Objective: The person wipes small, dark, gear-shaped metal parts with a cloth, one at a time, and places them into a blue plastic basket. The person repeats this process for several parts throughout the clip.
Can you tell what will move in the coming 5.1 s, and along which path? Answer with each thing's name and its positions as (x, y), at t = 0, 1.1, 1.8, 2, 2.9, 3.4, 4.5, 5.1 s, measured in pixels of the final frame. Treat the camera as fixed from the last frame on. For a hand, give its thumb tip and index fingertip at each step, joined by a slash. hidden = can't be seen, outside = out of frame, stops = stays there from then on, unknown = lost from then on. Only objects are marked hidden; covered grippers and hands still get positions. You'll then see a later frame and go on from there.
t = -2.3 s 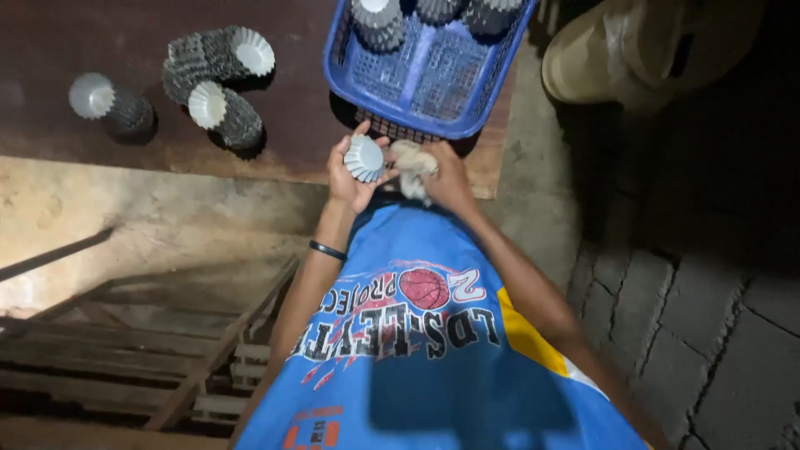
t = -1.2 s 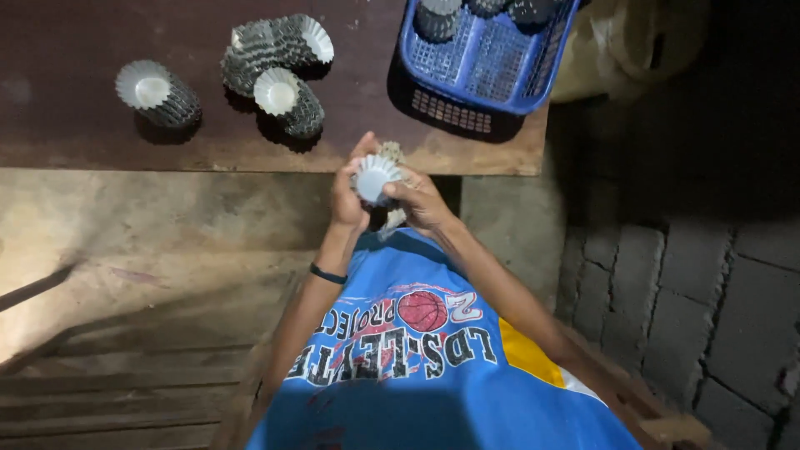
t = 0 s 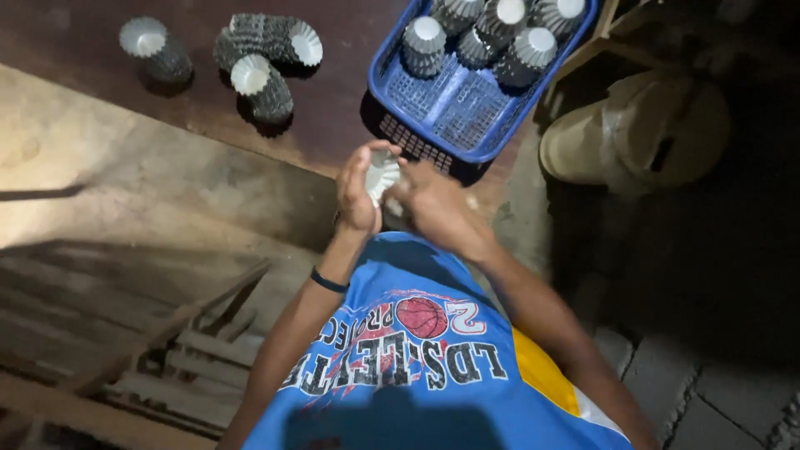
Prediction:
crumpled beige cloth: (400, 198) (350, 203) (287, 200) (307, 190) (372, 210) (387, 227) (454, 247) (458, 245)
fluted metal tart mold: (381, 176) (309, 177) (302, 201) (300, 205) (316, 227) (357, 251) (412, 262) (469, 109)
left hand: (365, 151)/(386, 142) (279, 166)/(313, 141) (277, 154)/(305, 155) (289, 167)/(310, 162) (315, 195)/(340, 194) (365, 215)/(382, 206) (420, 238)/(435, 237) (483, 110)/(482, 80)
right hand: (393, 201)/(388, 192) (350, 217)/(345, 190) (286, 197)/(280, 179) (318, 194)/(312, 169) (367, 205)/(376, 206) (384, 221)/(389, 224) (461, 244)/(463, 238) (460, 244)/(471, 236)

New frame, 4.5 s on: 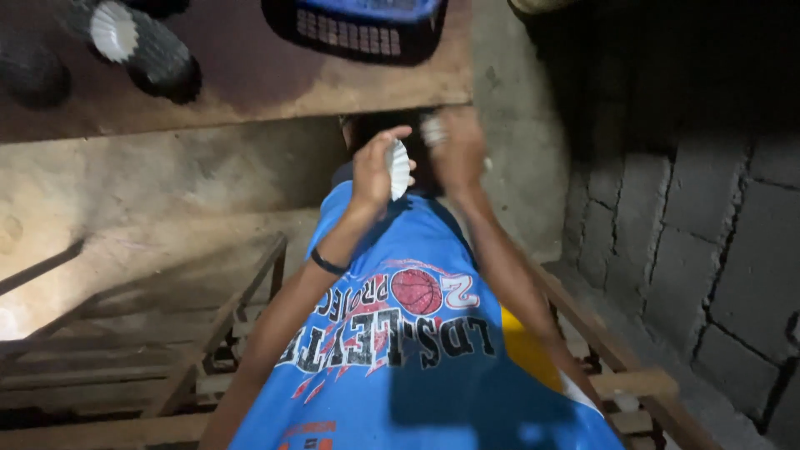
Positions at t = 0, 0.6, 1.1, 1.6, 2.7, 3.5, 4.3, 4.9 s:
crumpled beige cloth: (435, 131) (439, 127) (420, 145) (426, 75) (411, 70) (477, 125) (441, 157) (257, 176)
fluted metal tart mold: (396, 169) outside outside stops
fluted metal tart mold: (114, 31) (114, 31) (114, 31) (114, 31) (132, 24) (190, 6) (359, 157) (251, 177)
left hand: (391, 137)/(409, 130) outside outside outside (129, 26)/(99, 16) outside/(153, 3) (305, 139)/(346, 123) (202, 151)/(241, 125)
right hand: (441, 124)/(440, 116) (440, 125)/(449, 111) (423, 143)/(434, 129) (431, 84)/(432, 52) (412, 73)/(416, 48) (482, 110)/(490, 98) (440, 156)/(456, 120) (274, 191)/(254, 151)

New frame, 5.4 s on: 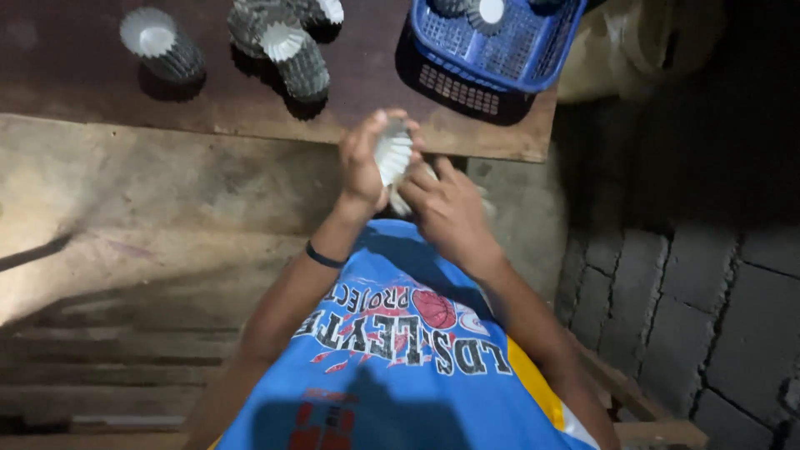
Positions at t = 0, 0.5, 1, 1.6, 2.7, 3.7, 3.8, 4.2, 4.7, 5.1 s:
crumpled beige cloth: (410, 190) (400, 151) (389, 137) (380, 168) (440, 191) (571, 116) (546, 107) (443, 132) (430, 138) (444, 143)
fluted metal tart mold: (392, 153) (375, 145) (355, 136) (327, 174) (403, 118) (488, 24) stops
fluted metal tart mold: (282, 41) (282, 41) (282, 41) (282, 41) (282, 41) (282, 41) (282, 41) (282, 41) (323, 60) (425, 125)
left hand: (382, 115)/(405, 112) (379, 117)/(405, 116) (349, 110)/(365, 98) (294, 144)/(329, 136) (422, 120)/(418, 86) (481, 30)/outside (423, 28)/outside (247, 47)/(229, 43) (304, 34)/(303, 39) (434, 114)/(451, 82)
right hand: (410, 197)/(402, 189) (370, 166)/(359, 151) (400, 155)/(387, 142) (383, 175)/(373, 155) (436, 196)/(434, 186) (577, 125)/(575, 112) (555, 119)/(555, 115) (452, 141)/(451, 140) (440, 139)/(436, 125) (443, 120)/(448, 113)

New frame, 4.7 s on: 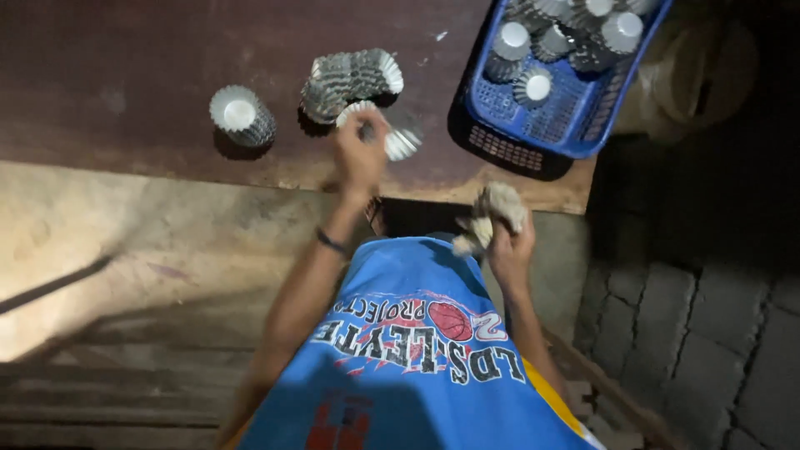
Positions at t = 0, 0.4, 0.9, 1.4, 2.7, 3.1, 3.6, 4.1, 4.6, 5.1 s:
crumpled beige cloth: (492, 214) (508, 223) (574, 268) (644, 307) (550, 270) (571, 215) (592, 237) (582, 211) (581, 245) (571, 260)
fluted metal tart mold: (396, 141) (500, 218) (579, 234) (570, 240) hidden (561, 136) (545, 106) (532, 83) stops
fluted metal tart mold: (356, 116) (356, 116) (356, 116) (356, 116) (356, 116) (356, 116) (356, 116) (356, 116) (354, 117) (538, 214)
left hand: (383, 121)/(382, 126) (514, 214)/(528, 183) (580, 234)/(590, 212) (571, 223)/(585, 215) (545, 216)/(540, 207) (577, 142)/(571, 113) (536, 91)/(555, 73) (484, 103)/(477, 85) (354, 105)/(356, 105) (536, 191)/(537, 185)
right hand: (501, 216)/(498, 203) (510, 204)/(512, 195) (561, 281)/(569, 250) (608, 288)/(599, 271) (548, 268)/(547, 239) (571, 222)/(573, 194) (598, 241)/(601, 221) (582, 212)/(581, 192) (586, 250)/(586, 226) (584, 252)/(575, 243)

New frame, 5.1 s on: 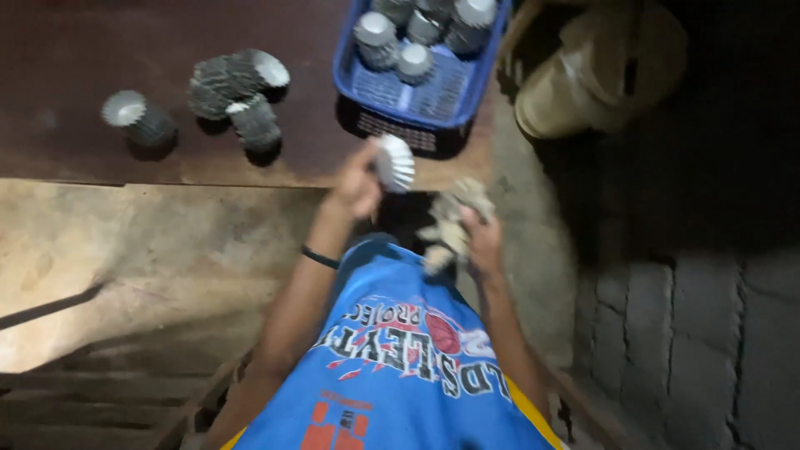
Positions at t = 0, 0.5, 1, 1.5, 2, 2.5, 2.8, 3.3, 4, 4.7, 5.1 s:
crumpled beige cloth: (455, 217) (412, 237) (338, 226) (270, 210) (314, 202) (314, 202) (326, 207) (361, 217) (420, 228) (429, 234) (407, 227)
fluted metal tart mold: (394, 164) (406, 195) (339, 180) (267, 160) (283, 177) (267, 179) (285, 187) (329, 205) (378, 219) (397, 218) (398, 211)
left hand: (384, 139)/(391, 137) (423, 206)/(412, 171) (348, 177)/(339, 157) (226, 154)/(286, 133) (263, 163)/(291, 152) (241, 161)/(271, 149) (262, 169)/(289, 155) (307, 182)/(333, 174) (368, 192)/(390, 194) (396, 192)/(417, 196) (387, 199)/(415, 192)
right hand: (461, 205)/(461, 202) (394, 246)/(395, 220) (335, 238)/(338, 211) (261, 245)/(271, 200) (281, 211)/(267, 188) (298, 209)/(290, 191) (304, 217)/(296, 195) (351, 221)/(343, 200) (412, 235)/(396, 214) (433, 253)/(421, 224) (416, 252)/(402, 222)

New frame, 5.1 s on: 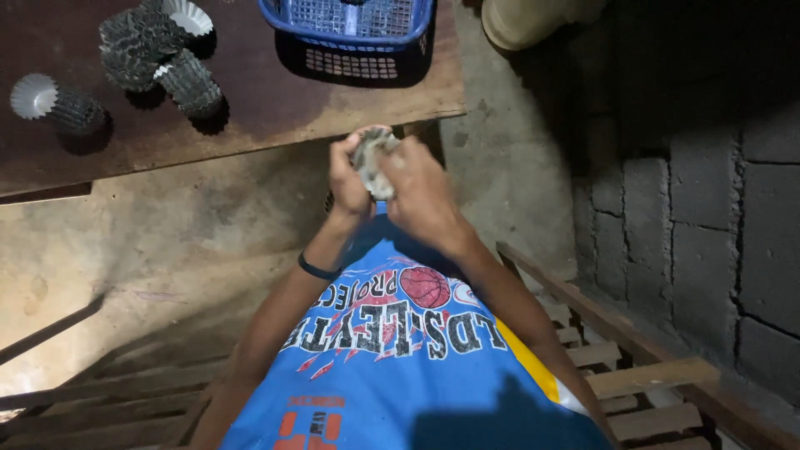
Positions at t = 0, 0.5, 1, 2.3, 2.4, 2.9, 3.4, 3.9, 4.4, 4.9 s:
crumpled beige cloth: (379, 165) (415, 162) (389, 151) (413, 8) (415, 7) outside (512, 66) (572, 196) (569, 153) (561, 135)
fluted metal tart mold: (370, 153) (382, 172) hidden (378, 58) (378, 57) (373, 29) (373, 29) (373, 29) (373, 29) (376, 22)
left hand: (352, 138)/(381, 125) (368, 138)/(389, 131) (373, 133)/(361, 120) outside outside outside (481, 29)/outside outside outside (385, 33)/(371, 28)
right hand: (395, 190)/(373, 160) (421, 192)/(387, 158) (379, 155)/(392, 125) outside outside outside (497, 88)/(499, 41) (585, 189)/(596, 181) (567, 150)/(582, 137) (552, 138)/(568, 120)

